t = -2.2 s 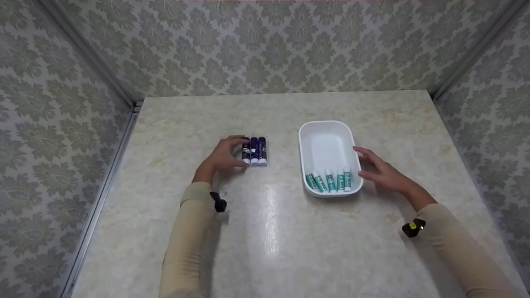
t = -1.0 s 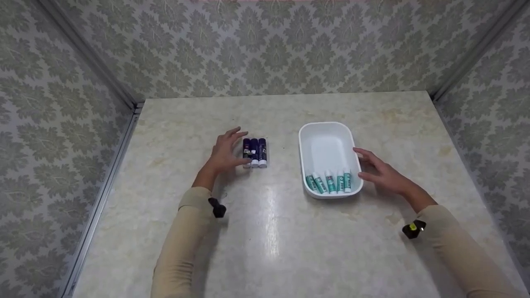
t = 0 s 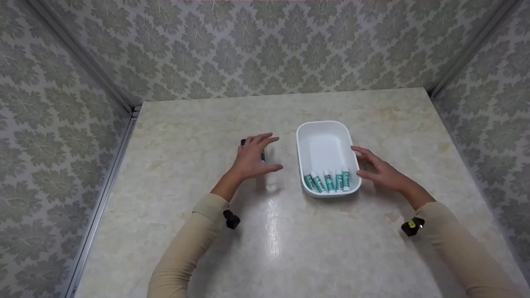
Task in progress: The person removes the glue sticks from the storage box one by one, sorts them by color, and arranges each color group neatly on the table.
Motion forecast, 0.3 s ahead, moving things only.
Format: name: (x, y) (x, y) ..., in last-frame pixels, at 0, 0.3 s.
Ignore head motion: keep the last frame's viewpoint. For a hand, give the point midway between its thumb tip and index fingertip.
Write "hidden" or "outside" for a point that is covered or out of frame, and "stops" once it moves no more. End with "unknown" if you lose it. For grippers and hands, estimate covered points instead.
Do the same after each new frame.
left hand: (275, 150) (290, 155)

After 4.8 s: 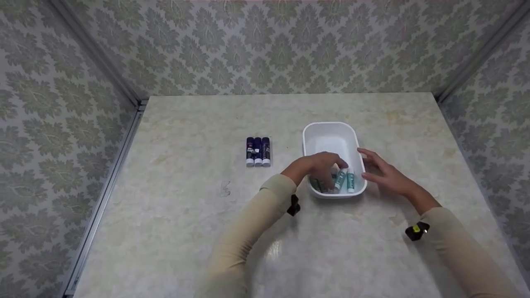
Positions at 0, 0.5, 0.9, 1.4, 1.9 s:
green and white glue stick: (340, 179) (339, 171) (328, 172) (310, 170) (288, 172)
left hand: (336, 176) (335, 169) (324, 170) (306, 169) (284, 170)

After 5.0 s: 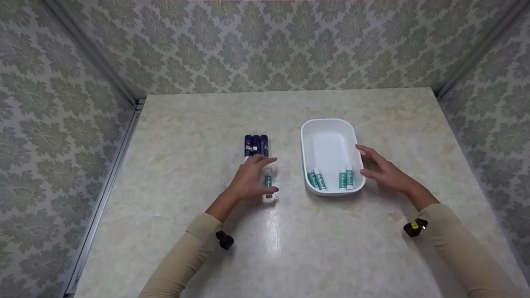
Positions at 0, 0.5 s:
left hand: (273, 172) (296, 168)

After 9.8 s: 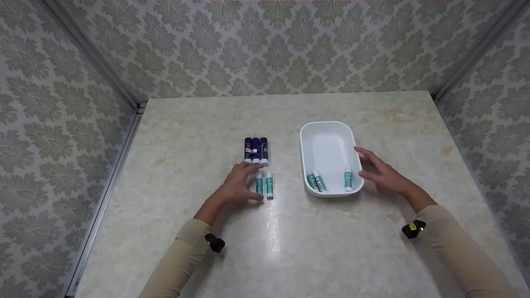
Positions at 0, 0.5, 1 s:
left hand: (261, 180) (266, 175) (282, 171)

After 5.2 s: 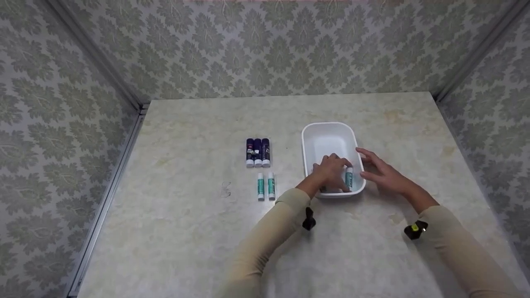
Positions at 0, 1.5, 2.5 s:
green and white glue stick: (349, 179) (343, 173) (329, 166)
left hand: (346, 178) (340, 170) (326, 165)

